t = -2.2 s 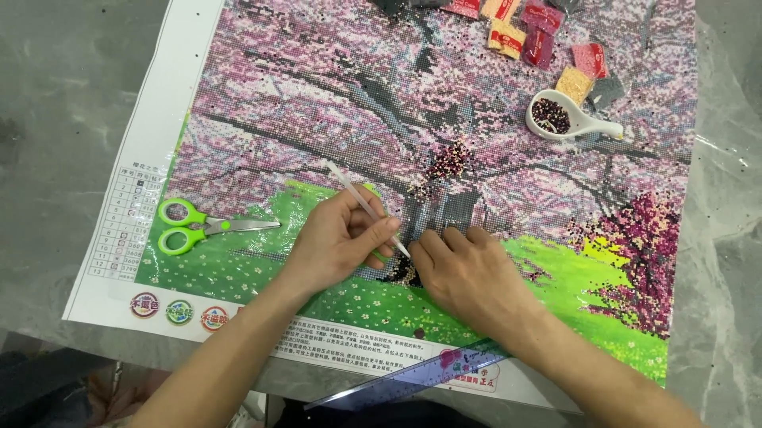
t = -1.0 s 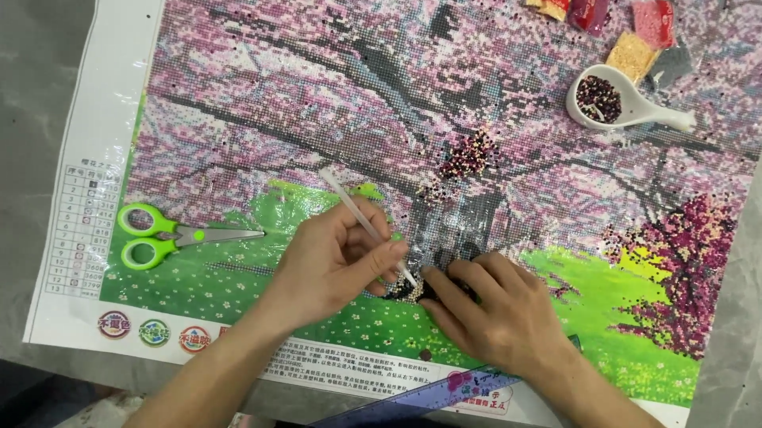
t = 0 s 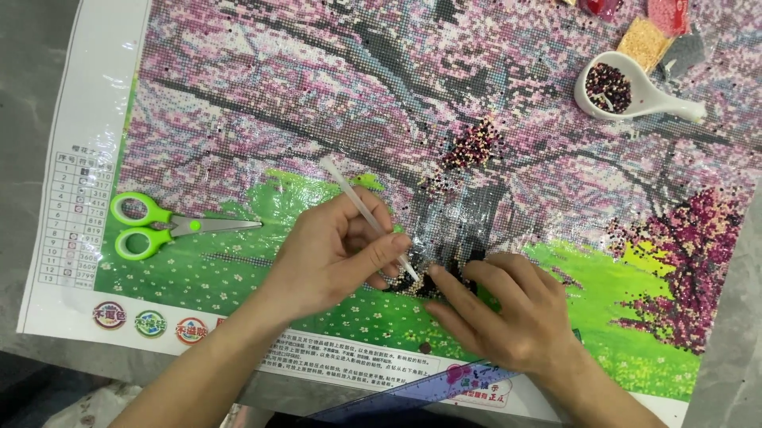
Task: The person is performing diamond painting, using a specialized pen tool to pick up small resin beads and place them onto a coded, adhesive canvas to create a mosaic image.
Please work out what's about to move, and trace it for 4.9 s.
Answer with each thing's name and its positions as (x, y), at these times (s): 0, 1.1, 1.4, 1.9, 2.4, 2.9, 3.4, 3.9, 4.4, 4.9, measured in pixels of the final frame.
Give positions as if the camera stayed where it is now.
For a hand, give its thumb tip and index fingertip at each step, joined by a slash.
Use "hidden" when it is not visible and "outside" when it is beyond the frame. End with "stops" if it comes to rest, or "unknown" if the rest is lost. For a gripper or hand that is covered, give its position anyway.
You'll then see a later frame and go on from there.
translucent white diamond painting pen: (369, 219) (365, 217) (365, 217) (365, 215) (365, 214) (360, 208) (360, 208) (360, 209) (356, 207) (352, 206)
left hand: (402, 245)/(393, 239) (397, 243)/(390, 237) (398, 242)/(389, 236) (397, 241)/(389, 231) (398, 242)/(389, 233) (396, 234)/(385, 225) (396, 235)/(386, 225) (398, 238)/(387, 227) (392, 235)/(384, 225) (389, 232)/(380, 223)
right hand: (425, 307)/(436, 276) (408, 317)/(424, 261) (418, 311)/(445, 249) (413, 322)/(434, 267) (422, 313)/(441, 266) (416, 330)/(430, 282) (398, 350)/(394, 271) (393, 352)/(394, 266) (397, 358)/(401, 277) (394, 353)/(399, 275)

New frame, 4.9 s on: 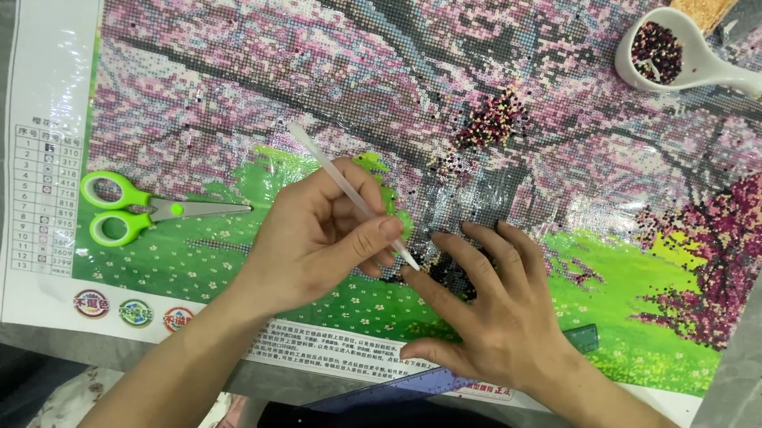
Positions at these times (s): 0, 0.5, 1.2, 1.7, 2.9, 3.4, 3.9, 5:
translucent white diamond painting pen: (354, 196) (354, 196) (357, 198) (358, 200) (360, 216) (354, 215) (365, 224) (415, 401)
left hand: (395, 228)/(385, 217) (395, 229)/(385, 217) (398, 231)/(387, 221) (399, 234)/(388, 225) (396, 238)/(386, 231) (394, 237)/(385, 231) (400, 238)/(389, 230) outside/(466, 393)
right hand: (399, 355)/(405, 270) (395, 356)/(404, 269) (393, 363)/(401, 269) (389, 356)/(395, 265) (387, 365)/(398, 278) (381, 358)/(400, 274) (373, 352)/(389, 255) outside

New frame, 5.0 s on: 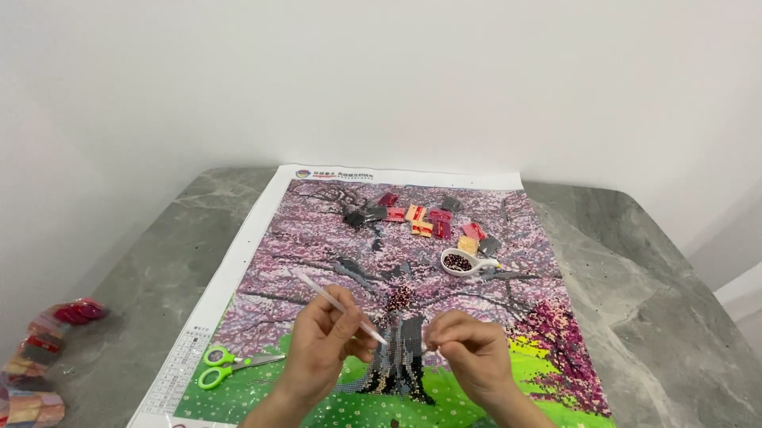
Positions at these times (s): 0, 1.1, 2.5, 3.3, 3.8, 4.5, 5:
translucent white diamond painting pen: (342, 308) (395, 355) (352, 349) (344, 359) (356, 331) (361, 369) (388, 339)
left hand: (361, 313)/(359, 317) (434, 363)/(425, 360) (380, 365)/(374, 364) (382, 371)/(375, 369) (373, 335)/(363, 333) (362, 386)/(371, 372) (403, 356)/(396, 358)
right hand: (436, 346)/(434, 344) (459, 379)/(457, 370) (414, 404)/(413, 392) (396, 384)/(395, 393) (406, 383)/(413, 402) (414, 385)/(414, 372) (420, 387)/(422, 379)

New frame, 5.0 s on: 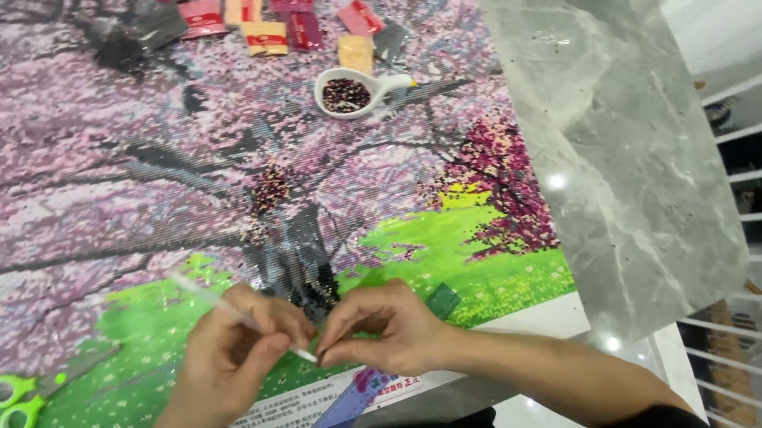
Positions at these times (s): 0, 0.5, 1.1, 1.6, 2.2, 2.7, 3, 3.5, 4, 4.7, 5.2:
translucent white diamond painting pen: (244, 317) (257, 326) (291, 344) (283, 361) (303, 357) (330, 358) (333, 358) (293, 330) (240, 316) (242, 395) (313, 413)
left hand: (278, 340)/(271, 338) (299, 341)/(291, 328) (327, 358)/(307, 348) (325, 375)/(306, 360) (340, 361)/(335, 349) (359, 349)/(351, 340) (360, 348)/(351, 338) (337, 338)/(325, 329) (288, 335)/(272, 317) (308, 381)/(276, 379) (313, 424)/(355, 364)
right hand: (325, 354)/(324, 341) (389, 344)/(385, 334) (407, 378)/(407, 354) (394, 371)/(386, 359) (381, 288)/(371, 274) (381, 238)/(380, 235) (382, 236)/(381, 233) (378, 252)/(389, 240) (374, 338)/(368, 306) (372, 352)/(367, 340) (368, 365)/(366, 350)

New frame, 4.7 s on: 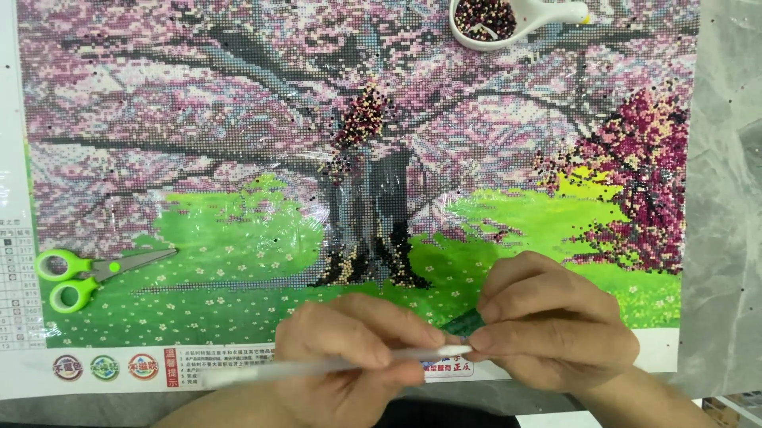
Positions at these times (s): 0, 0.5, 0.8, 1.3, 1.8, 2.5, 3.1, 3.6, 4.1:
translucent white diamond painting pen: (339, 364) (404, 400) (387, 400) (365, 404) (340, 409) (338, 376) (330, 355) (327, 251) (349, 251)
left hand: (416, 370)/(381, 358) (406, 414)/(458, 357) (412, 416)/(455, 361) (407, 413)/(449, 359) (419, 389)/(408, 392) (416, 377)/(392, 372) (409, 374)/(376, 356) (356, 263)/(361, 257) (363, 268)/(368, 255)
right hand: (481, 350)/(476, 334) (473, 363)/(477, 347) (473, 371)/(475, 352) (472, 368)/(477, 349) (472, 373)/(476, 350) (463, 367)/(469, 343) (515, 397)/(496, 303) (560, 188)/(570, 145) (622, 110)/(627, 91)

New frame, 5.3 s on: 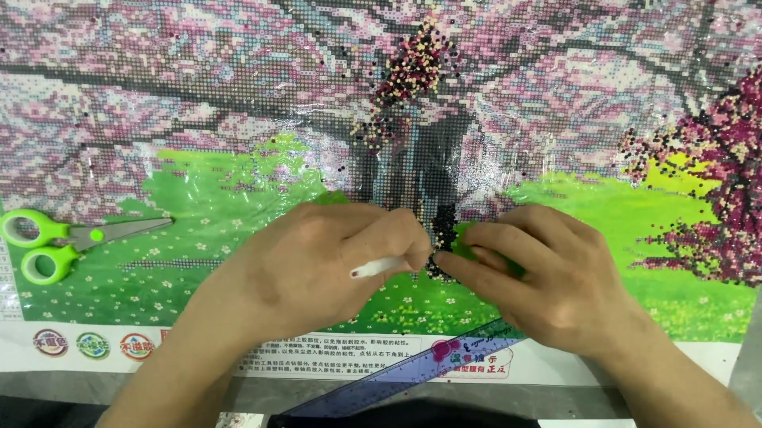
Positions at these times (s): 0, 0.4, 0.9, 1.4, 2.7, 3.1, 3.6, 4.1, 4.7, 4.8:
translucent white diamond painting pen: (391, 264) (394, 266) (392, 265) (396, 264) (391, 258) (387, 243) (398, 252) (380, 227) (398, 238) (396, 237)
left hand: (396, 260)/(410, 260) (389, 252)/(408, 262) (380, 254)/(403, 263) (389, 251)/(405, 261) (393, 258)/(395, 257) (402, 257)/(399, 240) (411, 261)/(405, 249) (431, 280)/(412, 248) (418, 264)/(410, 244) (417, 262)/(407, 244)
right hand: (470, 250)/(439, 251) (471, 243)/(432, 245) (467, 250)/(437, 252) (464, 254)/(422, 252) (462, 260)/(421, 265) (462, 262)/(428, 267) (481, 253)/(450, 247) (515, 239)/(490, 229) (445, 293)/(433, 281) (445, 293)/(437, 279)

